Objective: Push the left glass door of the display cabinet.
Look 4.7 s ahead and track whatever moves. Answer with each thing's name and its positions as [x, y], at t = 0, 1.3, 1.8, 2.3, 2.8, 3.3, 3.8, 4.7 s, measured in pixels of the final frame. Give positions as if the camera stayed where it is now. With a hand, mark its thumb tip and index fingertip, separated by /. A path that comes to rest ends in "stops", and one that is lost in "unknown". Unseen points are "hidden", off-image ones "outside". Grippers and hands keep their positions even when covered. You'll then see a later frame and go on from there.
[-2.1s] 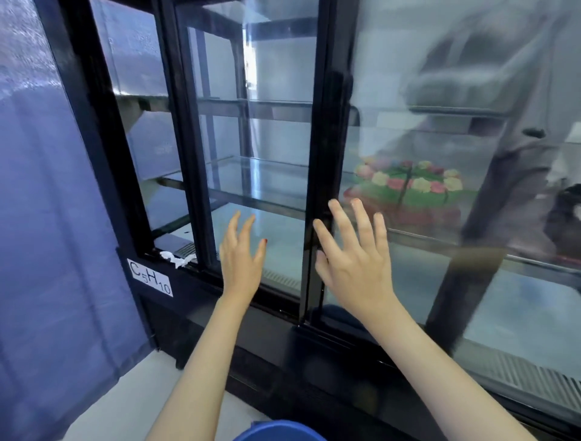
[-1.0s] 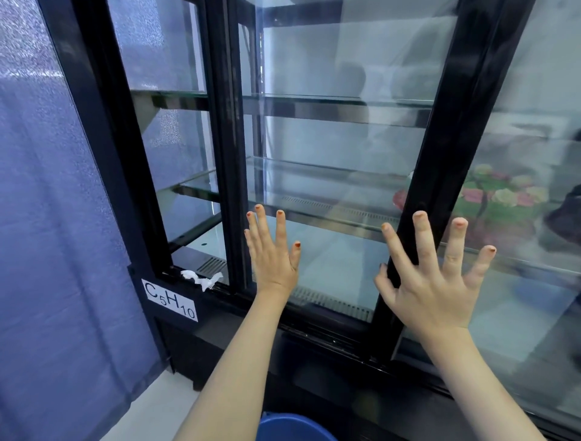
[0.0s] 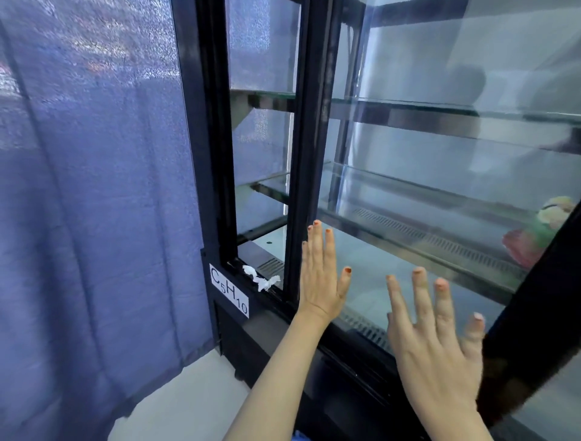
black-framed sliding glass door: [422, 164] [383, 158] [389, 159] [381, 158] [388, 160] stops
left hand: [346, 257]/[324, 221] [315, 243]/[295, 210] [323, 249]/[305, 216] [311, 241]/[294, 209] [320, 247]/[301, 214] [313, 242]/[296, 211] [316, 245]/[297, 212] [287, 265]/[287, 258]
right hand: [404, 310]/[398, 273] [341, 292]/[341, 256] [355, 301]/[352, 266] [339, 292]/[335, 256] [351, 298]/[348, 262] [342, 293]/[339, 258] [346, 297]/[343, 259] [353, 292]/[350, 263]

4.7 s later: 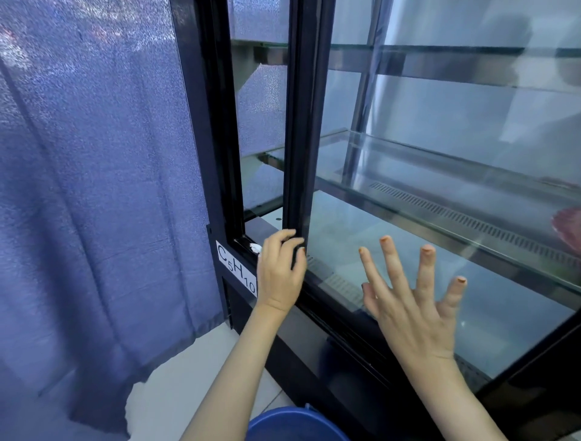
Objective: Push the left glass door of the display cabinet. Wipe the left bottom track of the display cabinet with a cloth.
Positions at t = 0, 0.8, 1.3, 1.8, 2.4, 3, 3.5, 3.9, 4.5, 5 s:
black-framed sliding glass door: [427, 120] [422, 119] [418, 119] [404, 147] [417, 122] [421, 119] [407, 137] [409, 144] [410, 153] [416, 172]
white tissue scrap: hidden [278, 258] [288, 276] [302, 438] hidden hidden hidden hidden hidden hidden
left hand: [297, 246]/[298, 237] [271, 258]/[273, 255] [279, 282]/[282, 272] outside/[301, 432] [256, 258]/[244, 243] [259, 249]/[263, 253] [294, 402]/[292, 416] [304, 433]/[303, 401] outside outside

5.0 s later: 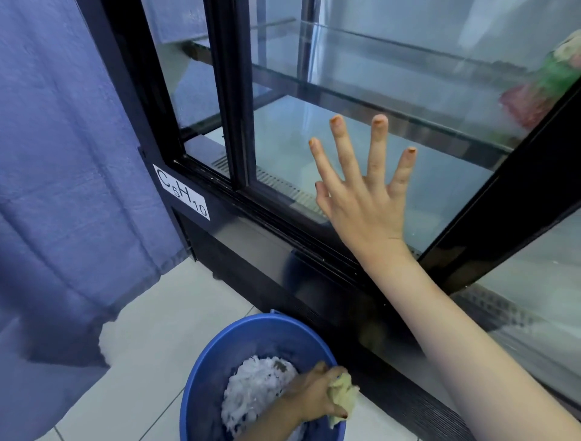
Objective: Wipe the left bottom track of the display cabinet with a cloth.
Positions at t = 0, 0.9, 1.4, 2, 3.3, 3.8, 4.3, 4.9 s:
black-framed sliding glass door: [363, 23] [370, 24] outside outside outside outside outside outside
pale yellow cloth: [342, 395] [324, 362] [272, 318] [229, 238] [215, 188] [190, 161] [223, 188] [230, 196]
left hand: [346, 414]/[348, 370] [325, 375]/[324, 348] [263, 312]/[271, 303] [214, 215]/[230, 226] [246, 196]/[248, 204] [199, 163]/[190, 166] [243, 195]/[248, 193] [251, 213]/[249, 192]
right hand: [329, 170]/[318, 130] [329, 187]/[311, 146] [333, 185]/[318, 145] [332, 179]/[325, 146] [297, 152]/[279, 107] [307, 156]/[291, 113] stops

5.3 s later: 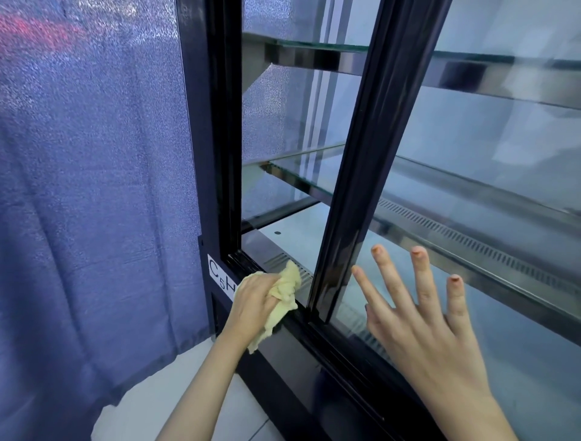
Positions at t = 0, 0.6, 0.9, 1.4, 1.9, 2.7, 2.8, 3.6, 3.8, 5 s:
pale yellow cloth: [277, 296] [276, 299] [272, 293] [256, 274] [279, 305] [275, 291] [278, 299] [243, 274] [245, 264] [251, 269]
left hand: [281, 289]/[282, 275] [300, 305]/[312, 299] [277, 284]/[287, 284] [272, 273]/[267, 259] [294, 294]/[300, 290] [283, 287]/[286, 272] [292, 295]/[297, 277] [252, 258]/[253, 244] [256, 272]/[252, 259] [254, 277]/[258, 276]

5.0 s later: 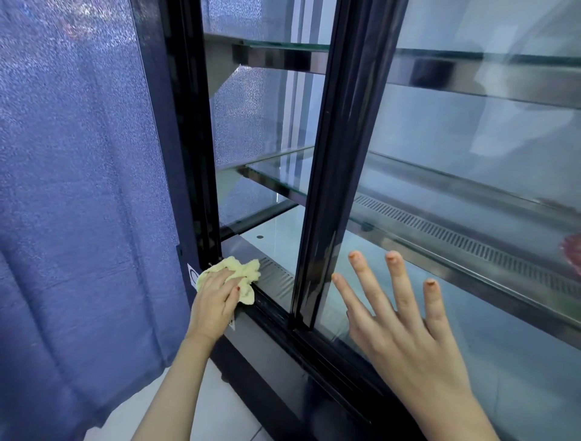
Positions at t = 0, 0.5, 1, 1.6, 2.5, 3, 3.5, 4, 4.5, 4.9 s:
black-framed sliding glass door: [465, 153] [465, 151] [432, 155] [403, 172] [405, 168] [412, 164] [415, 162] [422, 157] [431, 151] [435, 149]
pale yellow cloth: [232, 276] [255, 297] [251, 296] [216, 272] [226, 278] [252, 254] [263, 279] [237, 264] [252, 277] [269, 291]
left hand: [235, 285]/[241, 283] [264, 311]/[266, 307] [274, 308]/[285, 299] [234, 267]/[244, 258] [237, 278]/[224, 277] [246, 272]/[255, 248] [261, 285]/[253, 295] [223, 286]/[230, 282] [250, 290]/[255, 292] [269, 302]/[272, 298]
right hand: [361, 307]/[349, 266] [361, 306]/[348, 266] [309, 284]/[299, 242] [309, 284]/[301, 242] [306, 284]/[300, 241] [305, 283]/[299, 242] [304, 284]/[301, 244] [305, 284]/[300, 246] stops

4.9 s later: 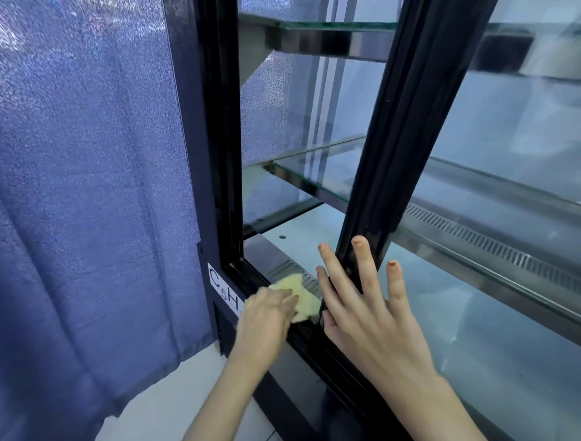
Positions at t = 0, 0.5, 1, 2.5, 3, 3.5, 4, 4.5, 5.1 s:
black-framed sliding glass door: [510, 150] [524, 150] [536, 153] outside outside outside [579, 166] [554, 156] [521, 162]
pale yellow cloth: [293, 298] [264, 271] [295, 301] [259, 266] [306, 312] [267, 270] [267, 262] [280, 276] [310, 435]
left hand: [293, 309]/[296, 305] [257, 281]/[259, 280] [296, 322]/[299, 304] [251, 281]/[258, 270] [306, 336]/[312, 322] [262, 281]/[267, 270] [260, 272]/[263, 259] [271, 291]/[274, 272] outside/[314, 429]
right hand: [340, 297]/[331, 256] [340, 300]/[334, 260] [340, 303]/[330, 260] [362, 313]/[352, 272] [360, 314]/[353, 269] [391, 327]/[381, 297] [400, 343]/[376, 288] [375, 313]/[356, 276] [380, 319]/[361, 277]

